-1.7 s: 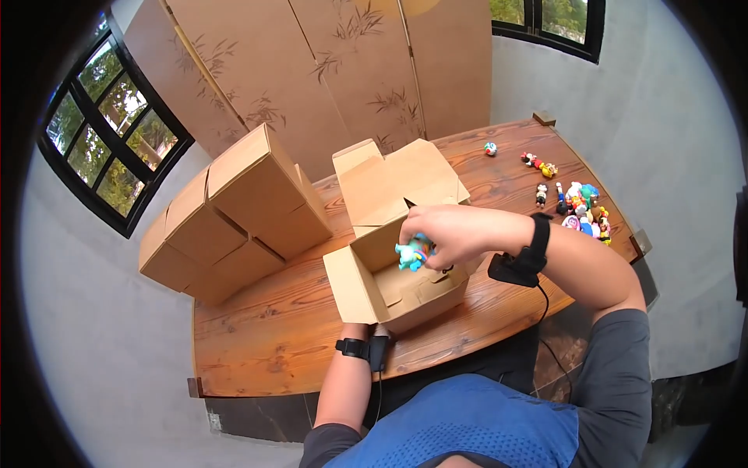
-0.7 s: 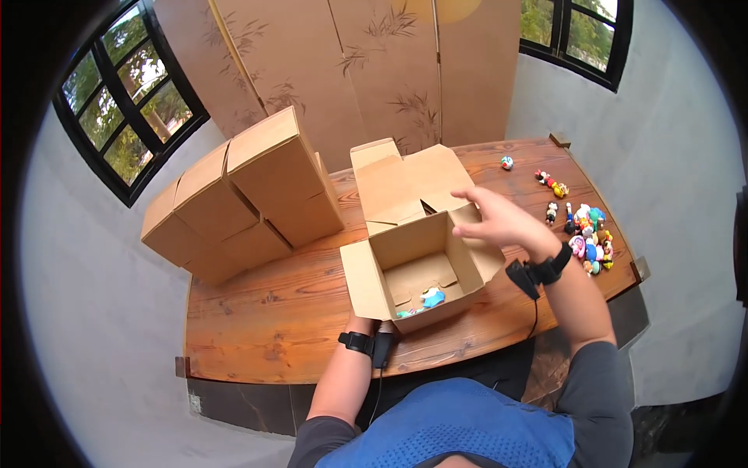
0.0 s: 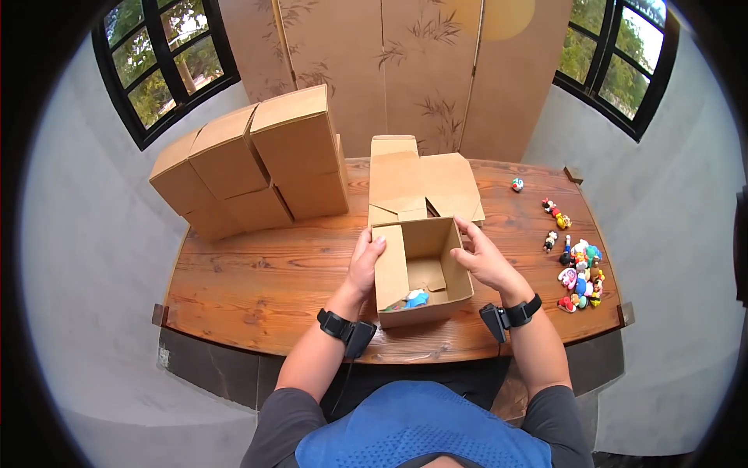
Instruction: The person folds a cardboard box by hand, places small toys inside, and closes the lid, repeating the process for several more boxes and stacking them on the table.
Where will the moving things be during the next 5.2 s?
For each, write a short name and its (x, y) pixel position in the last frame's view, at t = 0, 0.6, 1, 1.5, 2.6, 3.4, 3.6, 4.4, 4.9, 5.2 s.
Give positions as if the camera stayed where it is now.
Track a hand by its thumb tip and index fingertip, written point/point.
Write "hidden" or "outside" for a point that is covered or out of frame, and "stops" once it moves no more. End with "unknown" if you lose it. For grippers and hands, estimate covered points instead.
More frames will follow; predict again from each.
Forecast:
cardboard box: (422, 269) (422, 283) (423, 250) (421, 259) (421, 269) (421, 267) (420, 267) (421, 264) (415, 263) (415, 263)
left hand: (381, 239)/(388, 225) (382, 268)/(383, 249) (379, 216)/(377, 204) (393, 224)/(384, 204) (395, 227)/(395, 222) (377, 255)/(395, 247) (414, 295)/(412, 268) (416, 295)/(411, 277) (403, 283)/(406, 284) (402, 283)/(401, 267)
right hand: (452, 254)/(453, 219) (453, 269)/(451, 230) (460, 223)/(470, 184) (439, 251)/(435, 226) (441, 288)/(426, 249) (440, 288)/(431, 253) (438, 291)/(431, 255) (448, 297)/(431, 251) (440, 308)/(418, 247) (438, 306)/(416, 249)

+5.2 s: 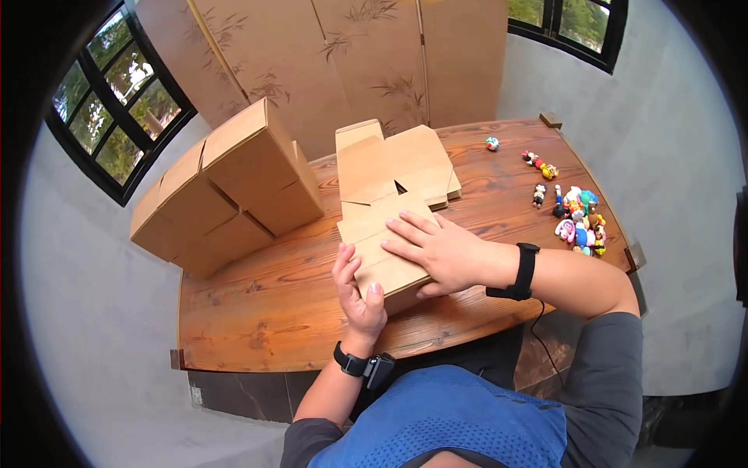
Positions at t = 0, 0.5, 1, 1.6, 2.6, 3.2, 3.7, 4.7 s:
cardboard box: (392, 255) (389, 256) (389, 256) (357, 274) (200, 300) stops
left hand: (376, 281)/(373, 265) (378, 285)/(381, 269) (378, 284)/(381, 274) (356, 336)/(317, 307) (214, 334)/(196, 330) (208, 344)/(213, 357) (331, 229)/(328, 228) (351, 235)/(346, 223)
right hand: (425, 294)/(386, 242) (424, 301)/(382, 236) (403, 298)/(377, 238) (421, 282)/(397, 273) (218, 336)/(231, 301) (340, 249)/(351, 216) (451, 190)/(459, 178) (439, 202)/(448, 177)

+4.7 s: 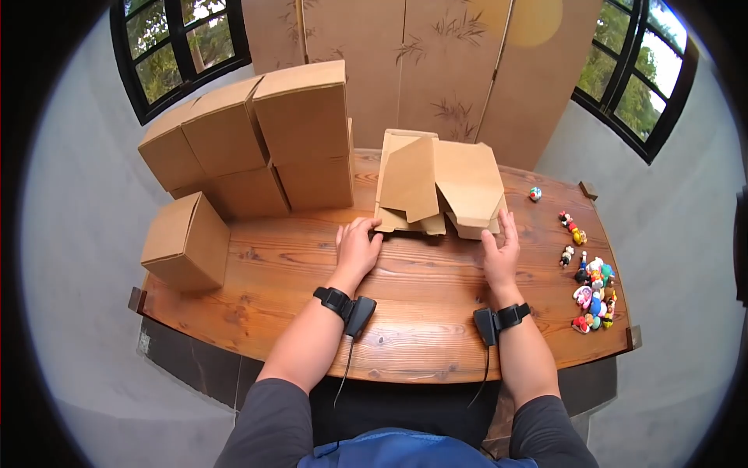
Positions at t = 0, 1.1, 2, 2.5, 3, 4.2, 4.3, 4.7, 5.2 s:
cardboard box: (439, 185) (432, 186) (441, 194) (446, 215) (443, 228) (443, 245) (444, 247) (442, 243) (440, 255)
left hand: (380, 235)/(377, 221) (395, 243)/(385, 208) (402, 239)/(389, 212) (393, 246)/(371, 214) (388, 244)/(375, 225) (391, 249)/(402, 248) (398, 254)/(405, 246) (400, 250)/(395, 253) (387, 250)/(385, 265)
right hand: (484, 232)/(499, 210) (462, 253)/(458, 226) (473, 240)/(477, 226) (487, 301)/(511, 242) (500, 297)/(506, 250) (496, 261)/(489, 236) (505, 258)/(495, 241) (498, 253)/(495, 249) (498, 268)/(499, 271)

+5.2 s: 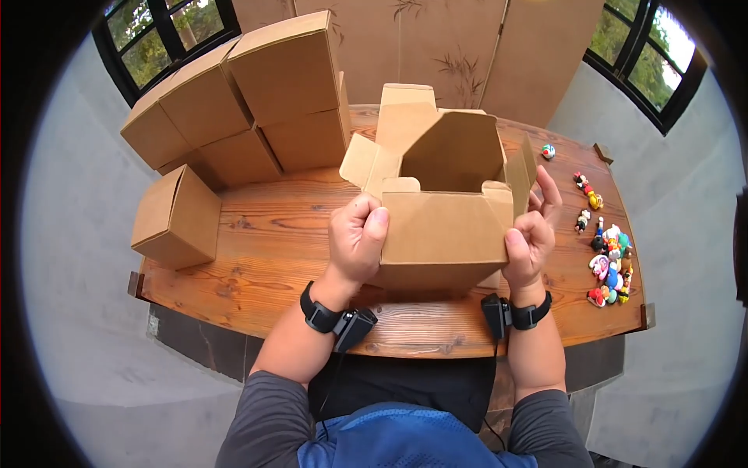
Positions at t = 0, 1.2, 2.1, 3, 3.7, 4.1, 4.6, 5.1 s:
cardboard box: (444, 214) (444, 225) (440, 225) (443, 223) (440, 224) (438, 224) (438, 229) (433, 224)
left hand: (379, 208)/(378, 226) (380, 224)/(364, 242) (391, 237)/(366, 232) (395, 242)/(406, 191) (394, 243)/(400, 209) (392, 241)/(392, 207) (396, 242)/(386, 207) (429, 216)/(425, 168)
right hand: (511, 230)/(512, 234) (506, 255)/(514, 253) (522, 244)/(512, 156) (475, 197)/(469, 149) (483, 208)/(485, 174) (472, 194)/(462, 112) (462, 223)/(461, 192) (456, 221)/(448, 185)

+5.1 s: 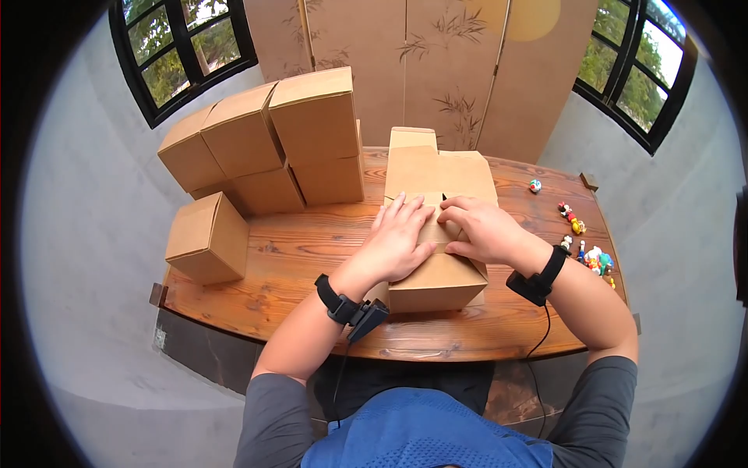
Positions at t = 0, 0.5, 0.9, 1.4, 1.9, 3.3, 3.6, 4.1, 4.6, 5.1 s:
left hand: (431, 246)/(428, 209) (427, 241)/(426, 208) (424, 244)/(424, 207) (424, 243)/(424, 207) (424, 242)/(424, 207) (382, 245)/(390, 248) (384, 265)/(386, 238) (392, 243)/(369, 207) (388, 253)/(366, 217) (387, 263)/(377, 237)
right hand: (450, 249)/(445, 223) (454, 245)/(444, 218) (452, 245)/(442, 214) (453, 245)/(442, 214) (452, 243)/(442, 212) (470, 244)/(458, 230) (511, 249)/(487, 223) (502, 238)/(497, 210) (489, 254)/(504, 220) (492, 259)/(513, 225)

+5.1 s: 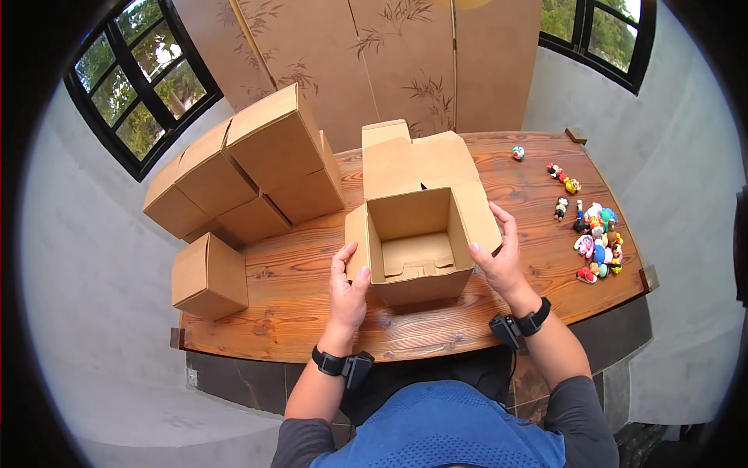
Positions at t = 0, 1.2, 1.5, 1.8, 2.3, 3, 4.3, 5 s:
black, white and blue toy figures: (570, 212) (570, 212) (570, 212) (566, 203) (551, 203) (501, 206) (428, 241) (410, 273)
left hand: (366, 269)/(354, 245) (396, 257)/(407, 257) (393, 258)/(404, 257) (394, 261)/(404, 257) (391, 245)/(398, 237) (381, 234)/(384, 222) (383, 235)/(377, 217) (369, 235)/(374, 220)
right hand: (471, 244)/(490, 203) (498, 230)/(498, 218) (552, 206)/(567, 200) (543, 213)/(548, 209) (550, 215)/(550, 210) (501, 211)/(497, 200) (427, 248)/(419, 242) (466, 205)/(467, 174)

